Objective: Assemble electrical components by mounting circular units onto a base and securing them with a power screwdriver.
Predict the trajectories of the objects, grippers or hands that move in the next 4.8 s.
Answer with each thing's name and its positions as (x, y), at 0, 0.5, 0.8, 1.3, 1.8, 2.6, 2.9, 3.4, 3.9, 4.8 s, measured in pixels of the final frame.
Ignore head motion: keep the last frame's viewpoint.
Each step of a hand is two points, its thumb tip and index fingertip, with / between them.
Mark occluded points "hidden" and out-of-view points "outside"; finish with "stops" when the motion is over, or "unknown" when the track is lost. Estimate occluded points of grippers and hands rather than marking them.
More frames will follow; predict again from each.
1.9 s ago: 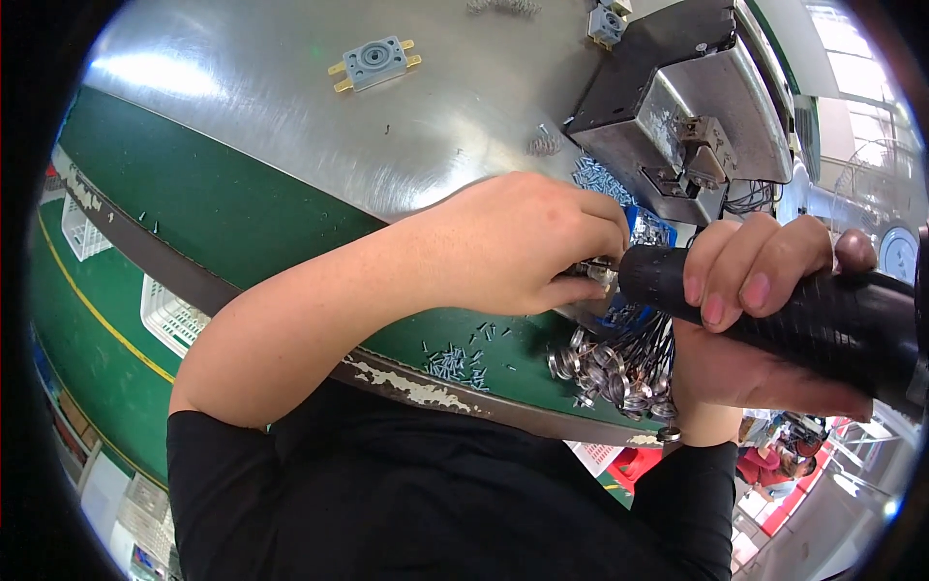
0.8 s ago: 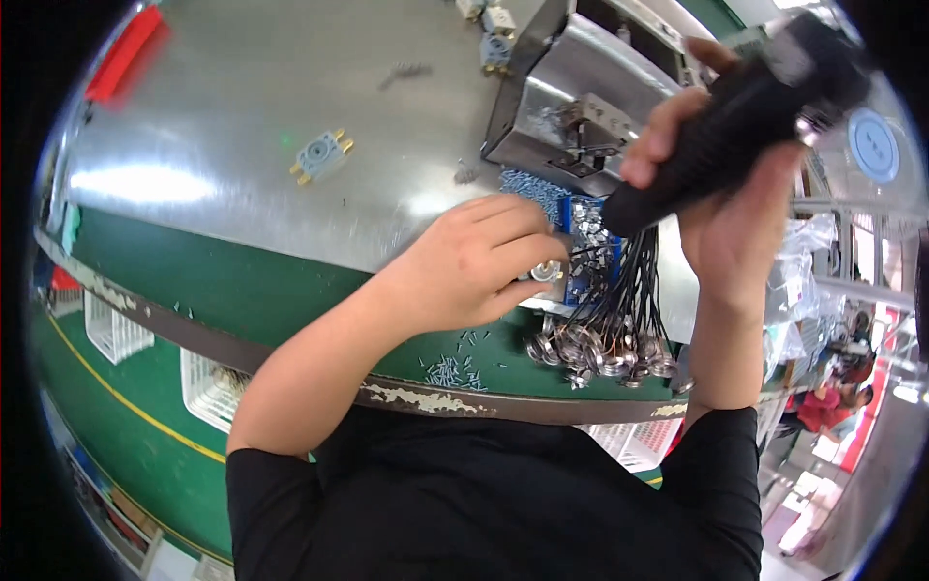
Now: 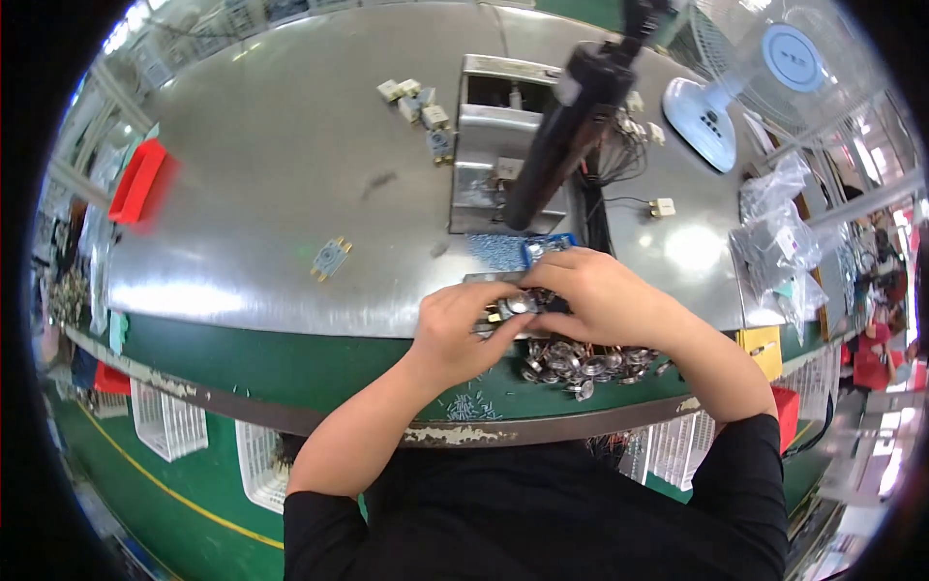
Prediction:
assembled thermostat with wire: (514, 306) (497, 310) (688, 82) (664, 159) stops
left hand: (528, 322)/(519, 293) (513, 319)/(478, 277) (531, 374)/(518, 346) (518, 361)/(505, 344) (528, 356)/(516, 346) (525, 346)/(519, 346) (529, 348)/(520, 344) (601, 322)/(615, 304) (596, 325)/(614, 303) (609, 351)/(602, 281)
right hand: (539, 329)/(529, 286) (536, 308)/(531, 271) (705, 81)/(676, 86) (654, 129)/(659, 132) (599, 219)/(603, 227) (598, 216)/(605, 225) (610, 212)/(622, 223) (618, 254)/(625, 275) (621, 299)/(627, 297) (604, 266)/(591, 239)

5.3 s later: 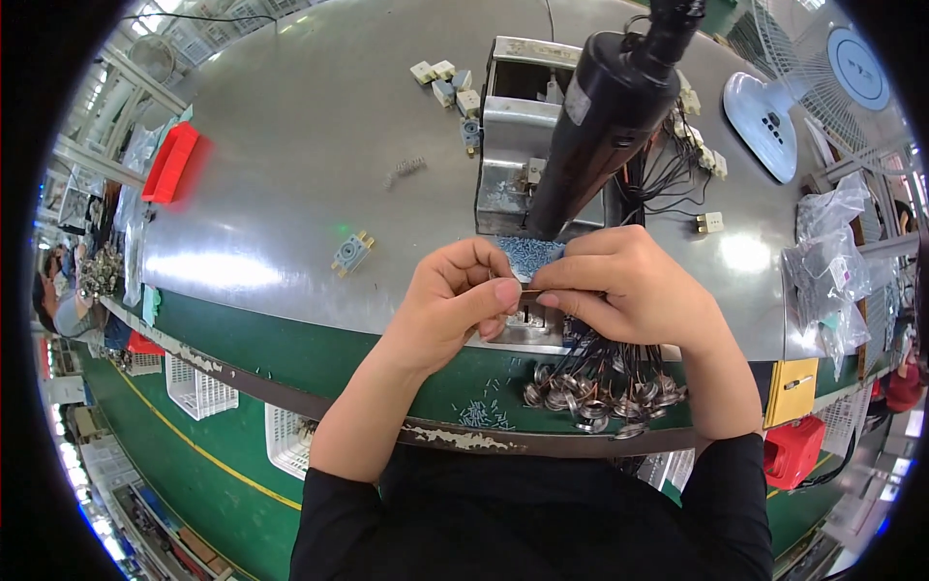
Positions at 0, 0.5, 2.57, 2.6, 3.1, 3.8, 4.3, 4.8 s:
round metal capsule with black wire: (520, 286) (528, 300) (534, 323) (536, 320) (519, 282) (527, 301) (578, 296) (537, 326)
gray switch base with brass terminals: (351, 253) (351, 253) (351, 253) (351, 253) (351, 253) (351, 253) (351, 253) (384, 288)
left hand: (506, 283)/(508, 276) (521, 297)/(557, 285) (514, 302)/(535, 310) (518, 306)/(535, 311) (521, 282)/(514, 275) (526, 299)/(522, 278) (352, 259)/(323, 222) (375, 308)/(362, 274)
right hand: (555, 302)/(545, 287) (567, 299)/(558, 295) (574, 320)/(545, 292) (575, 323)/(545, 294) (569, 304)/(532, 270) (570, 307)/(537, 279) (606, 283)/(598, 264) (597, 300)/(594, 290)

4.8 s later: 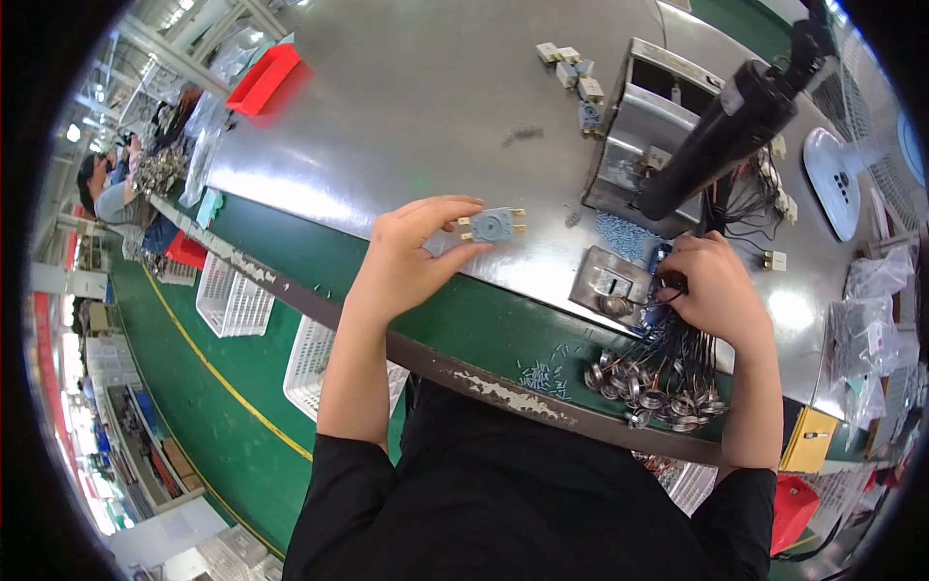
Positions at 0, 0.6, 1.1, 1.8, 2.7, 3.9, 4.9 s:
round metal capsule with black wire: (615, 305) (677, 284) (740, 261) (705, 294) (613, 280) (605, 281) (605, 282)
gray switch base with brass terminals: (492, 225) (555, 271) (611, 285) (609, 294) stops
small coil spring: (573, 218) (573, 218) (573, 219) (572, 221) (615, 247) (599, 233) (604, 238)
left hand: (475, 243)/(474, 207) (534, 290)/(544, 252) (598, 295)/(615, 260) (572, 235)/(572, 219) (594, 248)/(591, 228) (581, 231)/(567, 206) (586, 239)/(569, 211)
right hand: (674, 293)/(674, 283) (692, 281)/(683, 267) (733, 256)/(727, 242) (713, 289)/(698, 267) (628, 260)/(628, 236) (626, 259)/(630, 246) (615, 264)/(622, 239)

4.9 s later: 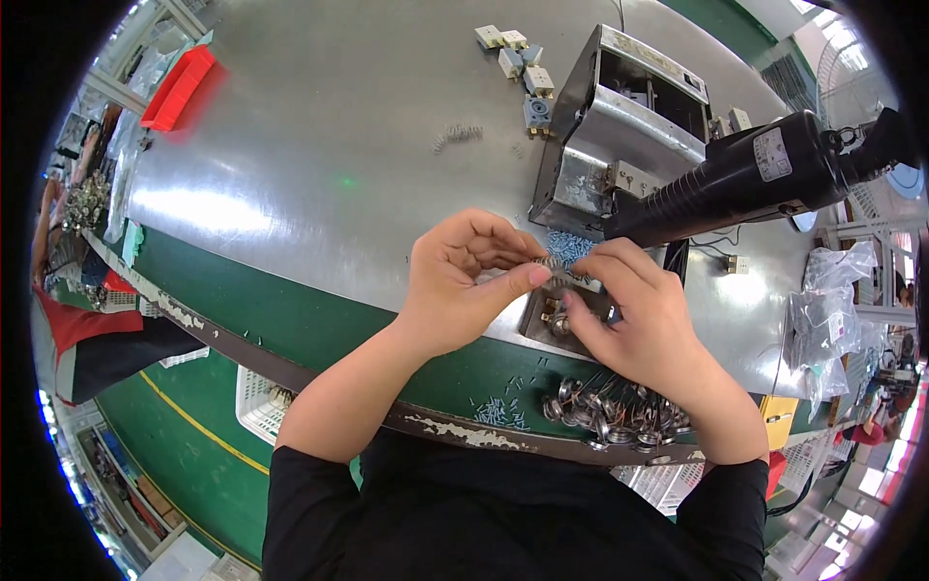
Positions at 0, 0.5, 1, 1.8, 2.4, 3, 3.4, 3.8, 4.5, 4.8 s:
round metal capsule with black wire: (560, 322) (563, 323) (559, 318) (698, 313) (649, 291) (594, 293) (577, 316) stops
small coil spring: (557, 272) (563, 282) (467, 194) (565, 303) (579, 320) hidden hidden hidden hidden hidden
left hand: (537, 274)/(515, 243) (536, 290)/(525, 259) (463, 193)/(474, 181) (562, 322)/(563, 299) (568, 338)/(574, 311) (587, 320)/(604, 265) (573, 341)/(588, 304) stops
right hand: (571, 301)/(578, 273) (581, 288)/(573, 266) (568, 290)/(577, 281) (710, 325)/(692, 317) (670, 315)/(660, 298) (629, 309)/(624, 295) (617, 327)/(609, 315) (616, 330)/(602, 317) (620, 316)/(608, 307) (623, 299)/(611, 285)

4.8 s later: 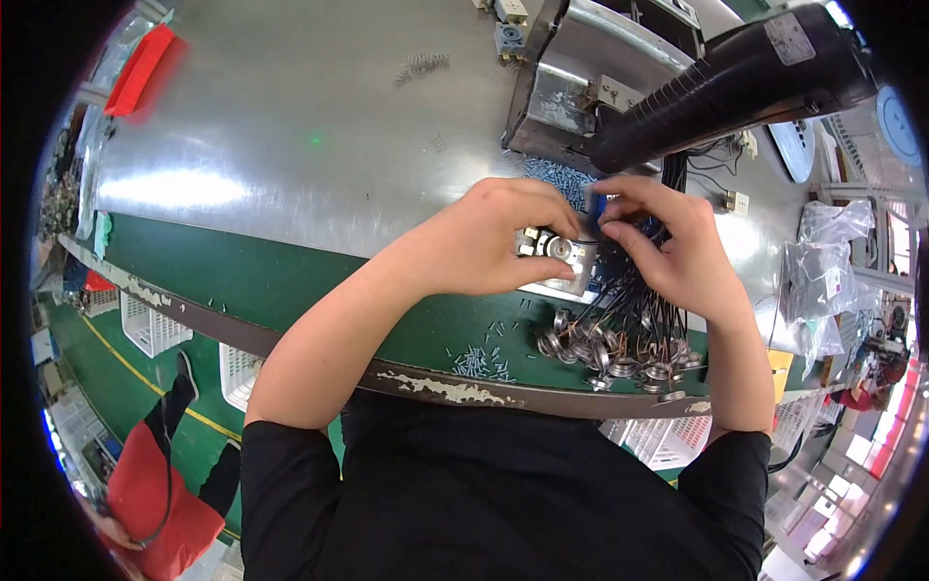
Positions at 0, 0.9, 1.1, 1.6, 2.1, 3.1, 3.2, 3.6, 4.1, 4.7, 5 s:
black power screwdriver: (726, 90) (726, 90) (726, 90) (726, 90) (731, 97) (767, 65) (766, 64) (765, 68) (765, 223) (742, 252) (733, 263)
right hand: (614, 232)/(600, 215) (601, 240)/(593, 207) (597, 245)/(592, 203) (589, 249)/(594, 204) (815, 149)/(676, 25) (890, 159)/outside (887, 159)/outside (881, 119)/outside (878, 298)/(777, 63) (822, 398)/(745, 134) (806, 415)/(733, 177)

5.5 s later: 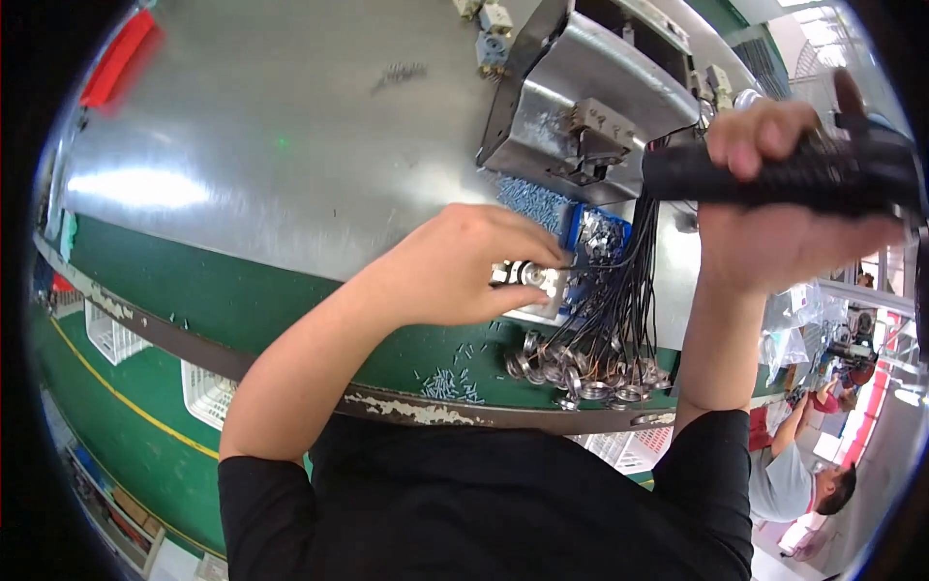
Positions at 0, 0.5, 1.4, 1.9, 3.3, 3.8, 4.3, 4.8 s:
black power screwdriver: (784, 171) (750, 100) (762, 161) (708, 213) (647, 72) (634, 81) stops
round metal capsule with black wire: (533, 275) (534, 277) (534, 274) (535, 273) (527, 280) (524, 293) (525, 250) (511, 240)
gray switch base with brass terminals: (518, 273) (521, 276) (519, 274) (521, 274) (519, 283) (514, 295) (513, 252) (500, 247)
left hand: (536, 298)/(555, 264) (535, 299)/(550, 267) (537, 298)/(551, 263) (541, 300)/(551, 263) (524, 298)/(547, 265) (518, 311)/(531, 283) (506, 262)/(505, 208) (490, 254)/(472, 199)
right hand: (900, 293)/(799, 87) (866, 129)/(764, 24) (894, 233)/(733, 26) (843, 343)/(670, 35) (723, 130)/(679, 77) (634, 272)/(633, 217) (561, 309)/(567, 250) (527, 286)/(560, 239)

